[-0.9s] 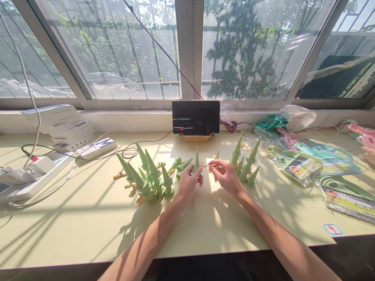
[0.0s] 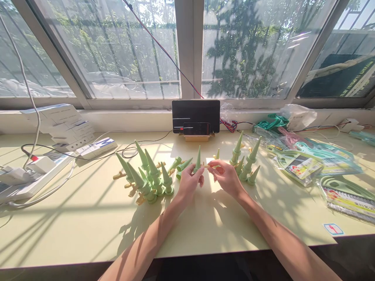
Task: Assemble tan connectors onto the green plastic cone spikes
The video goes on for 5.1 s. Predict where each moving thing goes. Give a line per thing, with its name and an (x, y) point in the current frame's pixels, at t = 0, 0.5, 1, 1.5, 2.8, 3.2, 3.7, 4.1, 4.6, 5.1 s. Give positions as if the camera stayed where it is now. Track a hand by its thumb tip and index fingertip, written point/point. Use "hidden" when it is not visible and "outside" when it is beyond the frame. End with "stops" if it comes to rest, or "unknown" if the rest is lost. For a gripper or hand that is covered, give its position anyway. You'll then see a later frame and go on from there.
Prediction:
right hand: (209, 168)/(208, 167) (207, 168)/(207, 168) (207, 168)/(207, 168) (208, 168)/(207, 168) (208, 167)/(209, 173) (209, 166)/(210, 175) (206, 169)/(206, 170) (207, 168)/(207, 174) (208, 167)/(209, 176) (209, 166)/(211, 177)

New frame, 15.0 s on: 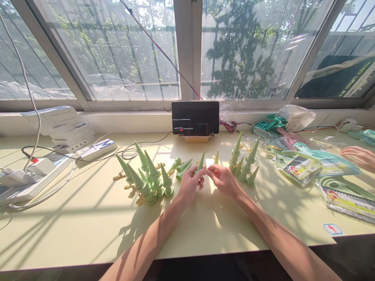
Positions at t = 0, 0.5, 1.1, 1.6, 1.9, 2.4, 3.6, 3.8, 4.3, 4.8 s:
green plastic cone spike: (201, 163) (201, 163) (202, 163) (203, 161) (205, 163) (207, 175) (205, 175) (204, 174) (207, 167) (205, 160)
left hand: (207, 168)/(206, 174) (206, 168)/(205, 175) (207, 168)/(204, 176) (206, 165)/(208, 174) (208, 168)/(208, 175) (215, 175)/(214, 178) (212, 179)/(213, 178) (212, 177)/(211, 179) (206, 175)/(206, 170) (215, 191)/(220, 194)
right hand: (206, 171)/(208, 178) (206, 170)/(206, 177) (206, 170)/(207, 178) (208, 165)/(208, 170) (208, 166)/(211, 173) (211, 163)/(213, 170) (213, 161)/(215, 171) (212, 162)/(214, 169) (216, 159)/(215, 162) (205, 151)/(205, 154)

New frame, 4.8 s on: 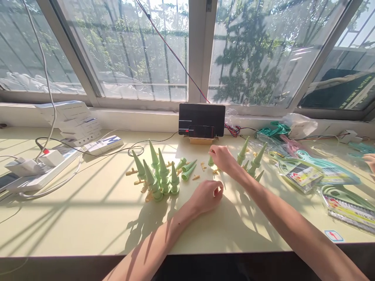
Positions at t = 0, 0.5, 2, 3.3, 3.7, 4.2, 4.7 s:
green plastic cone spike: (211, 161) (213, 164) (219, 158) stops
green plastic cone spike: (188, 173) (188, 173) (186, 173) (210, 159) (206, 160) (206, 157) (208, 146)
left hand: (219, 191)/(224, 195) (220, 192)/(224, 196) (220, 200)/(224, 205) (198, 163)/(201, 168) (205, 163)/(208, 168) (210, 161)/(211, 164) (207, 144)/(210, 148)
right hand: (211, 152)/(210, 156) (215, 155)/(214, 158) (185, 181)/(183, 175) (208, 169)/(204, 164) (206, 171)/(201, 167) (209, 168)/(207, 162) (216, 163)/(212, 154)

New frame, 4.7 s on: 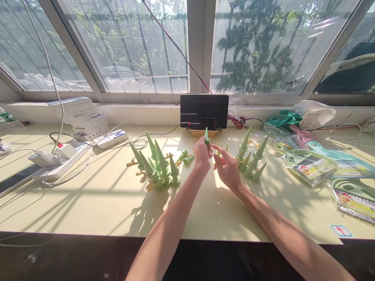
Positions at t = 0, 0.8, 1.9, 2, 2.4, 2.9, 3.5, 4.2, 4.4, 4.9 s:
green plastic cone spike: (206, 138) (201, 140) (204, 145) (203, 144) (205, 146) (209, 147) (210, 146) (210, 145) (210, 143) (207, 151)
small tan connector: hidden hidden (209, 160) (208, 160) (213, 155) stops
left hand: (206, 136)/(210, 140) (200, 144)/(203, 143) (203, 150)/(206, 152) (202, 149)/(206, 151) (205, 151)/(209, 151) (209, 150)/(214, 152) (209, 149)/(213, 153) (210, 144)/(212, 153) (212, 146)/(211, 151) (204, 151)/(209, 156)
right hand: (215, 155)/(212, 147) (214, 164)/(208, 158) (212, 162)/(207, 160) (211, 161)/(208, 159) (216, 155)/(213, 152) (217, 153)/(216, 150) (216, 154)/(215, 151) (219, 153)/(216, 152) stops

